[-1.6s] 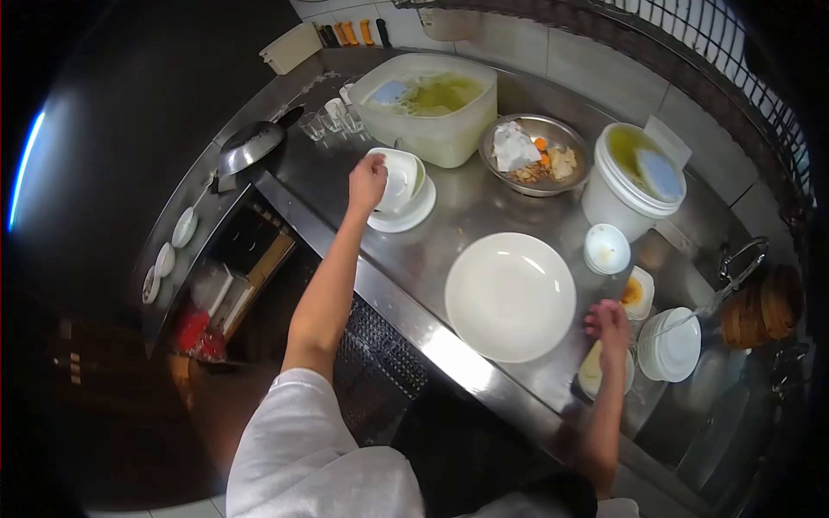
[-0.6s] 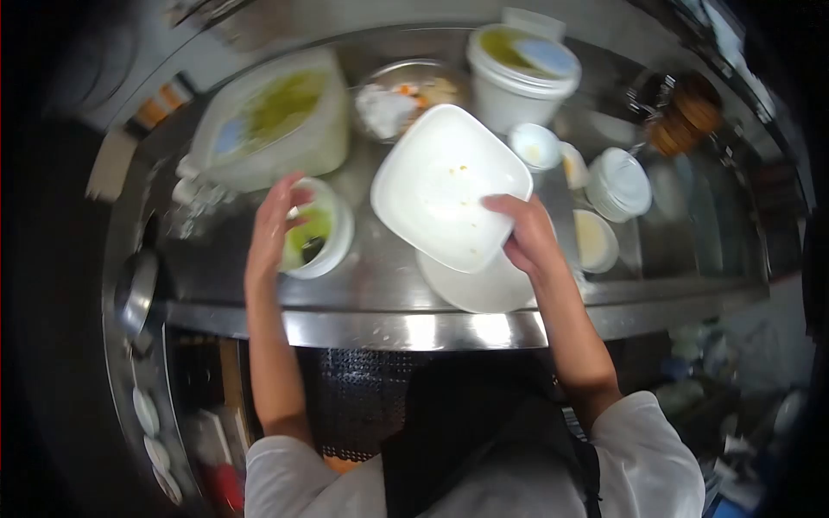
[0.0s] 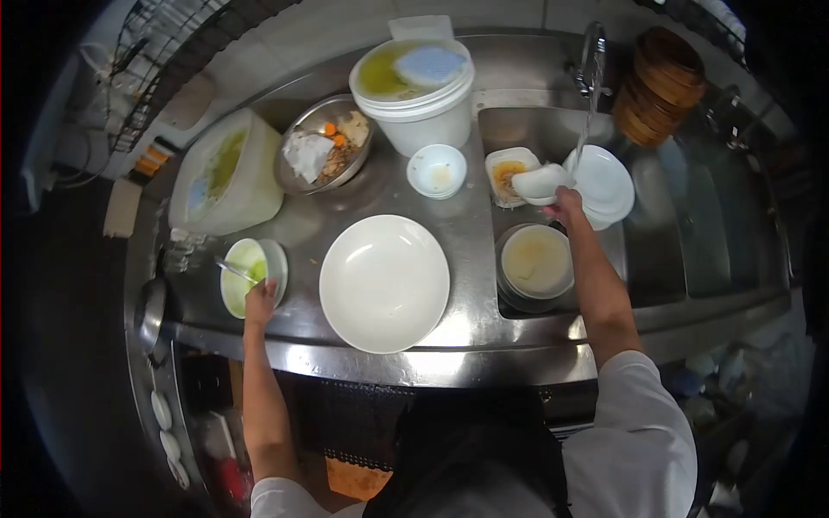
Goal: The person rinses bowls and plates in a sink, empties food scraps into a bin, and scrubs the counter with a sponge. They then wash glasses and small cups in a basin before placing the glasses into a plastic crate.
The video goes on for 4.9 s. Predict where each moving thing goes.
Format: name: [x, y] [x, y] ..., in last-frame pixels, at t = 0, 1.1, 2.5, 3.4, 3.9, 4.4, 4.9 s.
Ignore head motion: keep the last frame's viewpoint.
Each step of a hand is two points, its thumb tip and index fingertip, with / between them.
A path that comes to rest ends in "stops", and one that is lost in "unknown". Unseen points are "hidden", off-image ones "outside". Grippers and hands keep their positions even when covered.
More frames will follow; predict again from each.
square white bowl: [541, 183] [517, 171] stops
metal spoon: [237, 271] [285, 219] [569, 177] [200, 179] hidden hidden hidden
large white plate: [385, 282] [385, 282] [385, 282] [385, 281] [461, 288] [593, 193] [650, 216]
left hand: [274, 280]/[269, 284] [264, 241]/[265, 230] [563, 196]/[558, 188] [202, 193]/[200, 194] [198, 190]/[197, 185] [523, 243]/[521, 225] [522, 245]/[508, 241]
right hand: [557, 188]/[554, 188] [434, 214]/[431, 207] [570, 166]/[564, 165] [430, 274]/[440, 267] [521, 303]/[528, 294] [609, 232]/[607, 225] [675, 228]/[675, 216]

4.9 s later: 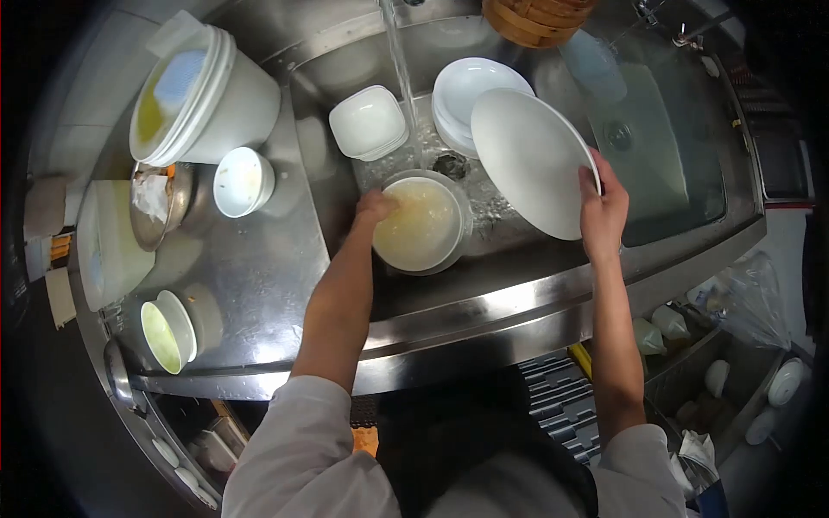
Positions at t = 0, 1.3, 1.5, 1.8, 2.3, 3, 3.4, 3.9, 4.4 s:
round bowl with green sauce: [162, 335] [162, 335] [162, 335] [162, 335] [162, 335] [162, 335] [162, 335] [197, 313] [246, 304]
small white plate: [183, 325] [183, 325] [183, 325] [183, 325] [183, 325] [183, 325] [183, 325] [215, 321] [213, 320]
large white plate: [535, 163] [441, 175] [439, 177] [454, 194] [456, 195] [442, 241] [448, 235] stops
stack of shallow white dishes: [417, 223] [421, 241] [417, 243] [423, 241] [426, 227] [417, 215] stops
left hand: [397, 203]/[383, 199] [400, 208]/[416, 185] [406, 201]/[426, 186] [416, 195]/[436, 186] [419, 185]/[434, 174] [376, 233]/[369, 216] [153, 363]/[145, 365] [188, 350]/[171, 329] [185, 341]/[199, 320]
right hand: [587, 170]/[588, 150] [459, 152]/[452, 142] [452, 158]/[450, 148] [457, 179]/[453, 174] [472, 190]/[473, 183] [454, 215]/[458, 215] [430, 115]/[433, 109] [239, 318]/[243, 303] [265, 323]/[268, 303]

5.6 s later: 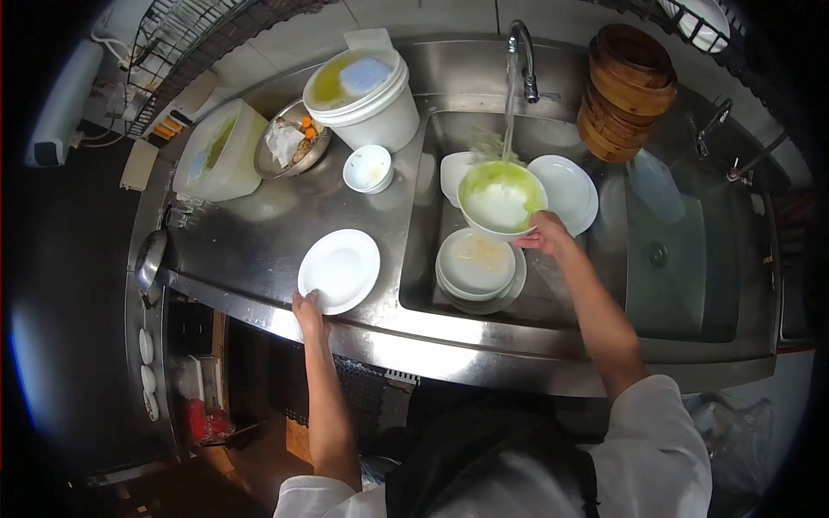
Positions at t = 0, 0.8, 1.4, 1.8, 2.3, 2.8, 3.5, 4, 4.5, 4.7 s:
round bowl with green sauce: [501, 198] [559, 294] [556, 289] stops
small white plate: [339, 271] [514, 206] [555, 191] stops
steel colander bowl: [291, 142] [291, 142] [291, 142] [291, 142] [291, 142] [288, 170] [259, 441] [321, 516] [253, 437] [245, 372]
food scraps with crumpled napkin: [286, 142] [286, 142] [286, 142] [286, 142] [286, 142] [284, 170] [271, 437] [365, 504] stops
orange carrot slices: [308, 127] [308, 127] [308, 127] [308, 127] [308, 127] [310, 152] [258, 419] [257, 423] [256, 427] [237, 346]
left hand: [315, 292]/[310, 282] [506, 210]/[497, 197] [536, 208]/[540, 208] [288, 172]/[290, 170] [419, 234]/[410, 211] [282, 216]/[284, 207] [277, 441]/[277, 444] outside/[326, 516] [274, 440]/[272, 437] [285, 411]/[280, 399]
right hand: [530, 219]/[524, 216] [572, 265]/[570, 260] [564, 252]/[566, 252] [501, 164]/[498, 163] [484, 220]/[475, 228] [486, 283]/[488, 282] [481, 277]/[483, 282] [481, 276]/[484, 282] [477, 279]/[479, 277] [431, 291]/[437, 286]

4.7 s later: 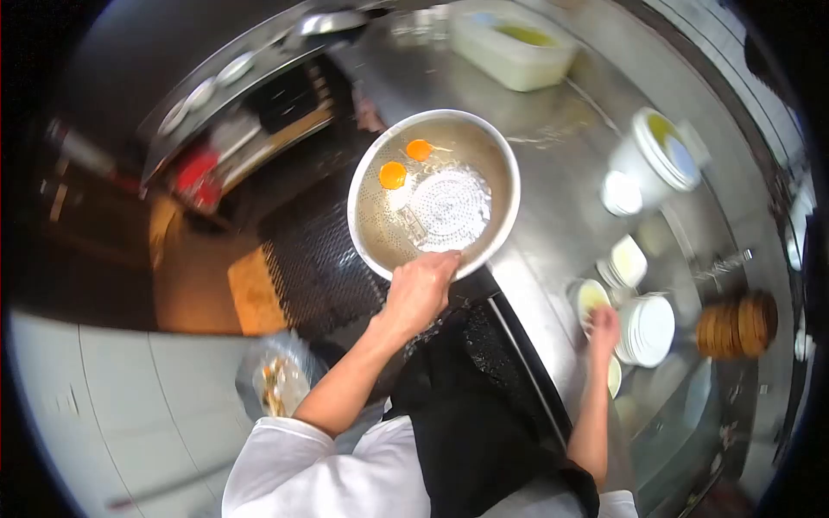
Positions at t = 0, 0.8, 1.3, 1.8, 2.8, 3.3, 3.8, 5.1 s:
steel colander bowl: [434, 196] [601, 249] [621, 280] [608, 303] [545, 213] [555, 201] [593, 252] [662, 348]
orange carrot slices: [405, 162] [580, 223] hidden hidden hidden hidden hidden hidden
left hand: [445, 274]/[457, 259] [570, 256]/[582, 234] [591, 317]/[593, 294] [602, 372]/[603, 359] [273, 395]/[271, 391] [398, 250]/[399, 232] [591, 298]/[593, 286] [659, 374]/[659, 367]
right hand: [599, 308]/[596, 307] [614, 305]/[619, 291] [632, 339]/[640, 319] [624, 353]/[612, 342] [559, 255]/[553, 262] [596, 299]/[586, 297] [677, 421]/[675, 415] [680, 405]/[682, 392]

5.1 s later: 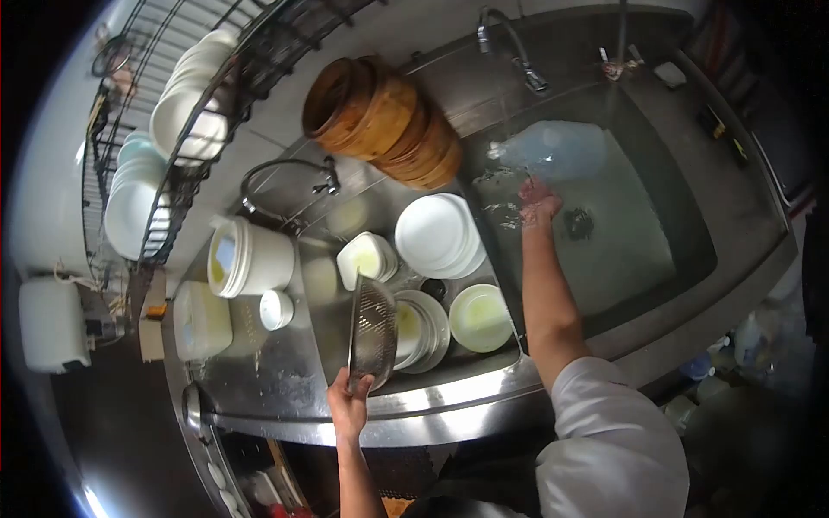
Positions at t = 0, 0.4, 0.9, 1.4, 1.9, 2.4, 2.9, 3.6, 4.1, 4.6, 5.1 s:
steel colander bowl: [372, 332] [390, 318] [393, 316] [386, 278] [367, 322] [358, 329] [348, 337] [379, 337] [335, 390] [290, 429] [269, 385]
cut plastic jug scoop: [557, 150] [567, 140] [591, 160] [422, 306] [314, 393] [263, 433] [566, 310] [315, 310] [587, 283] [592, 362] [592, 362]
left hand: [372, 376]/[366, 372] [389, 361]/[382, 358] [387, 342]/[380, 326] [353, 283]/[356, 271] [316, 333]/[327, 325] [322, 341]/[327, 328] [326, 362]/[330, 349] [400, 371]/[392, 354] [355, 450]/[351, 441] [313, 478]/[309, 474] [284, 504]/[271, 499]
right hand: [552, 179]/[533, 173] [586, 164]/[566, 154] [614, 167]/[625, 155] [471, 280]/[452, 253] [330, 370]/[325, 357] [253, 390]/[258, 387] [562, 276]/[579, 225] [346, 166]/[360, 161] [594, 242]/[614, 214] [365, 405]/[375, 370] [271, 408]/[280, 405]

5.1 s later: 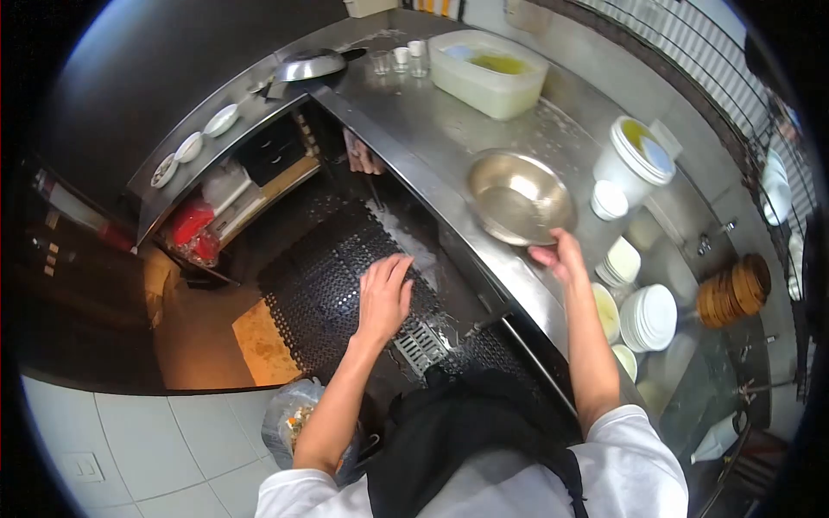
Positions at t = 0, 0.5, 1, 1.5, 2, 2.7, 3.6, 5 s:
steel colander bowl: [521, 198] [551, 131] stops
steel wok with blackened base: [311, 65] [311, 65] [311, 65] [311, 65] [293, 77] [276, 82] [280, 68] [280, 68]
blue sponge: [459, 52] [459, 52] [459, 52] [459, 52] [459, 52] [459, 52] [458, 54] [403, 58]
clear drinking glass: [381, 62] [381, 62] [381, 62] [381, 62] [381, 62] [381, 62] [381, 62] [403, 68]
left hand: [409, 286]/[412, 262] [347, 252]/[344, 235] [330, 158]/[332, 150] [274, 80]/[268, 79] [267, 99]/[264, 101] [255, 106]/[250, 106] [371, 65]/[365, 57] [398, 59]/[403, 64]
right hand: [552, 229]/[543, 232] [531, 150]/[531, 153] [471, 42]/[471, 45] [475, 57]/[479, 60] [489, 62]/[493, 67] [497, 68]/[505, 68] [451, 50]/[455, 50] [397, 53]/[403, 58]

